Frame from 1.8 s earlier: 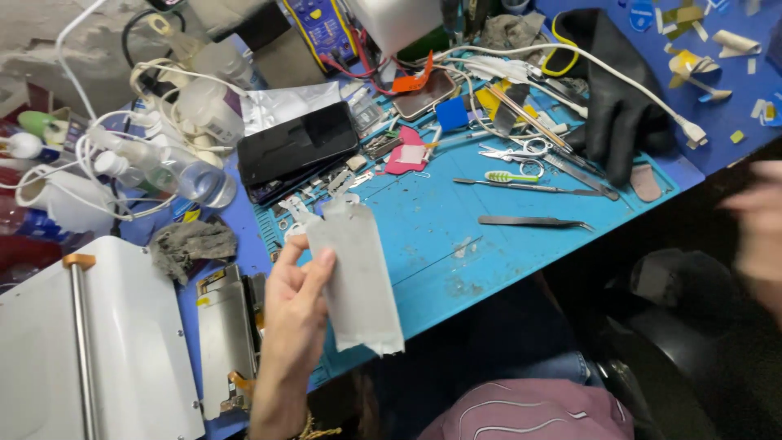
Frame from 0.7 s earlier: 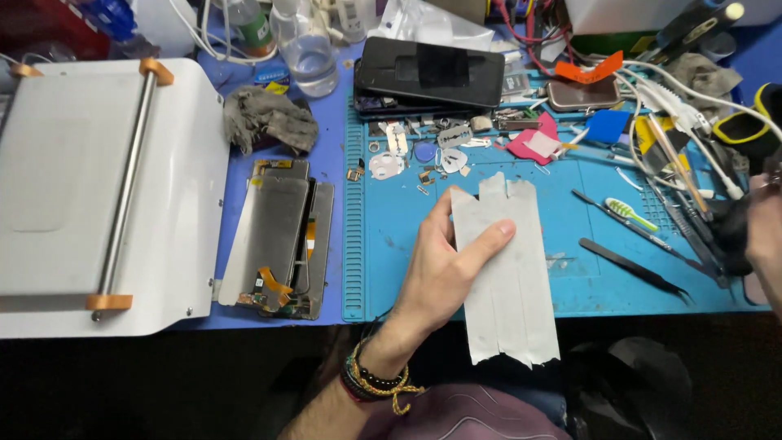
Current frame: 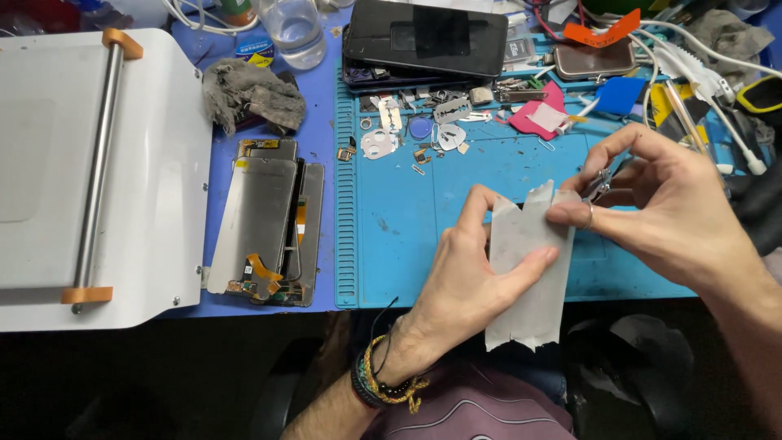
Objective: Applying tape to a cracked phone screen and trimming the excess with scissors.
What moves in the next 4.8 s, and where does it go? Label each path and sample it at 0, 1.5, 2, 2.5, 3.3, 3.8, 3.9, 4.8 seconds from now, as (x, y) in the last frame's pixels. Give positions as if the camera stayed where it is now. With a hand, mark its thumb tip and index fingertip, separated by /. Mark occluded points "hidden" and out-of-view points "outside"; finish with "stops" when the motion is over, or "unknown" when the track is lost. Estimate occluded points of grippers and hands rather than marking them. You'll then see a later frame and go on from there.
phone screen covered in white tape: (530, 269) (518, 287) (512, 290) (511, 286) (510, 282) (512, 280) (512, 284) (512, 288)
small metal scissors: (599, 186) (581, 249) (578, 248) stops
left hand: (553, 254)/(509, 225) (538, 250)/(521, 238) (533, 252)/(529, 229) (529, 249)/(530, 224) (527, 247)/(524, 222) (529, 247)/(525, 222) (530, 248)/(526, 227) (530, 252)/(527, 229)
right hand: (557, 215)/(592, 180) (561, 285)/(605, 268) (559, 284)/(595, 259) (559, 282)/(585, 252) (558, 275)/(586, 250) (561, 273)/(594, 255) (566, 269)/(592, 251) (563, 276)/(594, 251)

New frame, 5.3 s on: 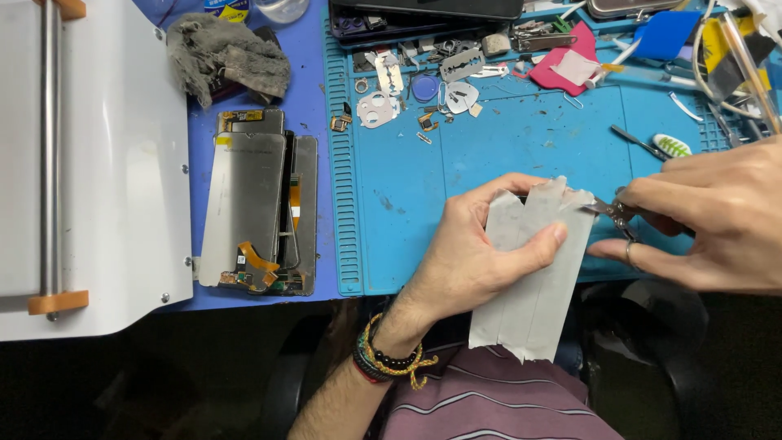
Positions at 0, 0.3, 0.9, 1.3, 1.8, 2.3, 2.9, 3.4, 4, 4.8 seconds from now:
small metal scissors: (616, 213) (618, 211) (643, 225) (657, 239) (625, 225) (634, 223) (630, 221) (636, 223) (640, 228) (643, 246)
left hand: (561, 231)/(560, 205) (563, 230)/(562, 197) (572, 236)/(554, 155) (565, 227)/(541, 151) (571, 236)/(550, 158) (571, 235)/(551, 156) (568, 231)/(545, 155) (572, 240)/(553, 156) (578, 251)/(564, 160) (578, 263)/(571, 164)
right hand: (595, 253)/(630, 214) (598, 254)/(629, 213) (628, 279)/(632, 231) (632, 277)/(635, 237) (603, 271)/(631, 233) (624, 274)/(616, 218) (613, 274)/(608, 228) (624, 275)/(621, 227) (648, 279)/(619, 220) (656, 308)/(611, 236)

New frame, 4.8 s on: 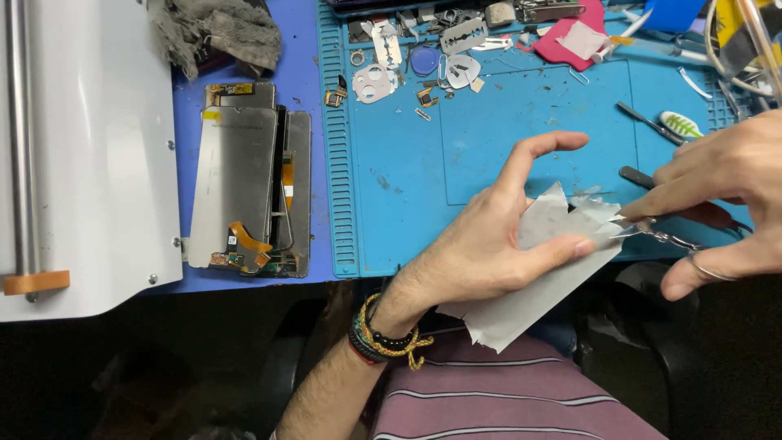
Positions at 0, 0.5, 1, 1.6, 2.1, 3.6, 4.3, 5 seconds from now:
phone screen covered in white tape: (538, 269) (537, 267) (537, 265) (538, 266) (539, 267) (545, 265) (532, 261) (549, 250)
small metal scissors: (651, 230) (644, 230) (647, 218) (635, 216) (627, 217) (621, 203) (664, 186) (641, 202)
left hand: (587, 247)/(582, 142) (586, 246)/(578, 141) (585, 238)/(573, 137) (588, 239)/(572, 136) (588, 239)/(575, 135) (593, 245)/(579, 131) (544, 175)/(549, 119) (597, 209)/(600, 189)
right hand: (662, 293)/(618, 220) (655, 291)/(616, 218) (668, 275)/(623, 216) (645, 277)/(611, 217) (631, 279)/(604, 218) (622, 267)/(589, 208) (636, 242)/(631, 184) (621, 177)/(624, 172)

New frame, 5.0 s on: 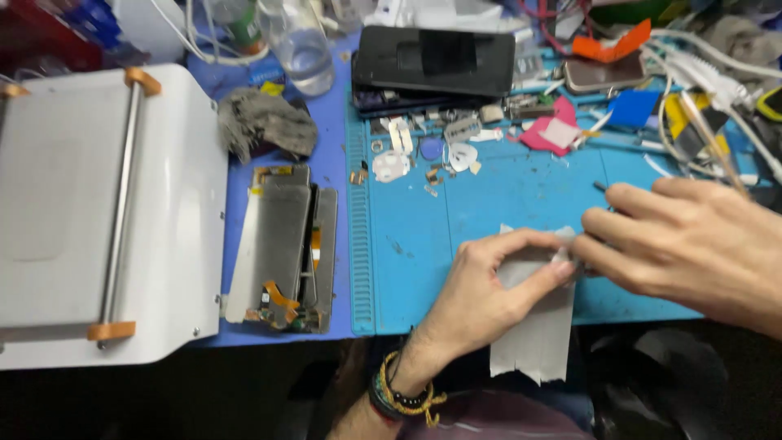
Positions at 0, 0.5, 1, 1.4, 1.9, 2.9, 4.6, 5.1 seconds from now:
phone screen covered in white tape: (535, 304) (533, 303) (541, 314) (537, 320) (536, 314) (541, 309) (548, 318) (523, 324)
small metal scissors: (610, 266) (590, 276) (584, 298) (621, 311) (617, 307) (701, 274) hidden outside
left hand: (569, 268)/(570, 252) (554, 253)/(566, 249) (555, 256)/(565, 246) (562, 269)/(571, 261) (557, 261)/(569, 257) (560, 260)/(570, 258) (572, 267)/(585, 267) (525, 280)/(535, 273)
right hand: (592, 246)/(594, 242) (587, 275)/(574, 241) (596, 276)/(570, 251) (604, 274)/(566, 256) (615, 271)/(565, 257) (641, 259)/(624, 233) unknown

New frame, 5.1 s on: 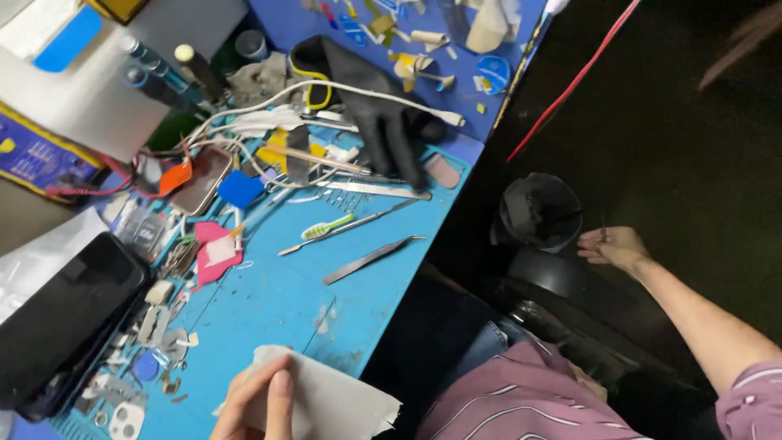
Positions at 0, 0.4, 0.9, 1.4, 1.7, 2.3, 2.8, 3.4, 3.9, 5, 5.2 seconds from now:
phone screen covered in white tape: (318, 398) (321, 398) (311, 405) (275, 409) (274, 428) (275, 395) (283, 418) (296, 431) (295, 422) (300, 409) (301, 408)
small metal scissors: (602, 238) (611, 219) (655, 159) (505, 201) (328, 251) (279, 281) (318, 258) (369, 254) (292, 287) (280, 270) (281, 264)
left hand: (283, 373)/(286, 359) (282, 372)/(286, 356) (276, 375)/(275, 362) (258, 382)/(161, 361) (257, 399)/(166, 363) (218, 399)/(233, 364) (237, 392)/(233, 364) (223, 386)/(248, 394) (223, 377)/(241, 392) (238, 381)/(240, 352) (244, 378)/(241, 350)
right hand: (587, 243)/(582, 242) (601, 232)/(590, 228) (619, 169)/(631, 161) (556, 218)/(521, 190) (319, 296)/(275, 259) (278, 327)/(253, 301) (342, 320)/(314, 228) (395, 296)/(363, 233) (301, 343)/(273, 325) (315, 317)/(243, 284) (329, 296)/(218, 267)

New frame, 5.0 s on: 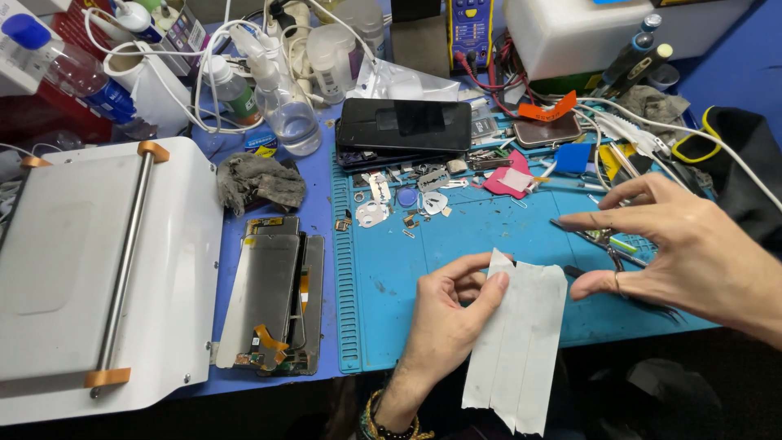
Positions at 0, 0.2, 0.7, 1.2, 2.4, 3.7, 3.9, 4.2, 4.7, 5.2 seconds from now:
small metal scissors: (605, 243) (606, 239) (637, 233) (623, 263) (616, 257) (557, 290) (557, 290) (562, 290) stops
left hand: (505, 277)/(509, 259) (508, 279)/(514, 259) (507, 281)/(514, 260) (509, 281)/(518, 263) (508, 277)/(511, 258) (520, 298)/(520, 280) (521, 299)/(519, 282) (519, 297)/(520, 282) (518, 298)/(517, 282) (523, 305)/(525, 291)
right hand: (582, 298)/(561, 222) (597, 295)/(567, 195) (629, 271)/(601, 173) (616, 301)/(633, 248) (624, 262)/(581, 226) (571, 324)/(598, 297) (575, 327)/(586, 299) (581, 327)/(582, 296) (585, 321)/(587, 297) (582, 329)/(596, 300)

